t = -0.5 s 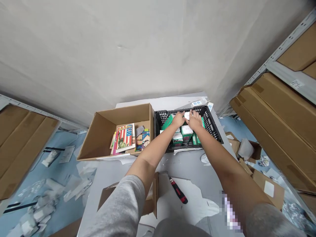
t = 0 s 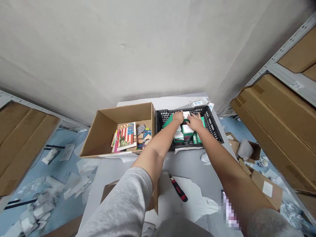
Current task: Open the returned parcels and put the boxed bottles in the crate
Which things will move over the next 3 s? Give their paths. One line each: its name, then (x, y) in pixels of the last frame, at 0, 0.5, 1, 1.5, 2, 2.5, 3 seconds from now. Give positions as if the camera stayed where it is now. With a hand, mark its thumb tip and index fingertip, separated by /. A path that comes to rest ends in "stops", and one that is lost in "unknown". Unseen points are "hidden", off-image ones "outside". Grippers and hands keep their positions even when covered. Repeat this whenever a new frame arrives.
green and white bottle box: (187, 116) (188, 122) stops
small open cardboard parcel box: (132, 196) (132, 196) (137, 191) (137, 190) (149, 189) (277, 203) hidden
left hand: (184, 118)/(182, 111) (161, 133)/(161, 127) (111, 204)/(109, 193) (115, 205)/(118, 196) (119, 208)/(121, 197) (233, 201)/(230, 179) (187, 210)/(190, 200)
right hand: (187, 122)/(185, 119) (177, 152)/(174, 150) (149, 201)/(153, 190) (144, 205)/(153, 189) (165, 208)/(170, 200) outside (222, 228)/(216, 212)

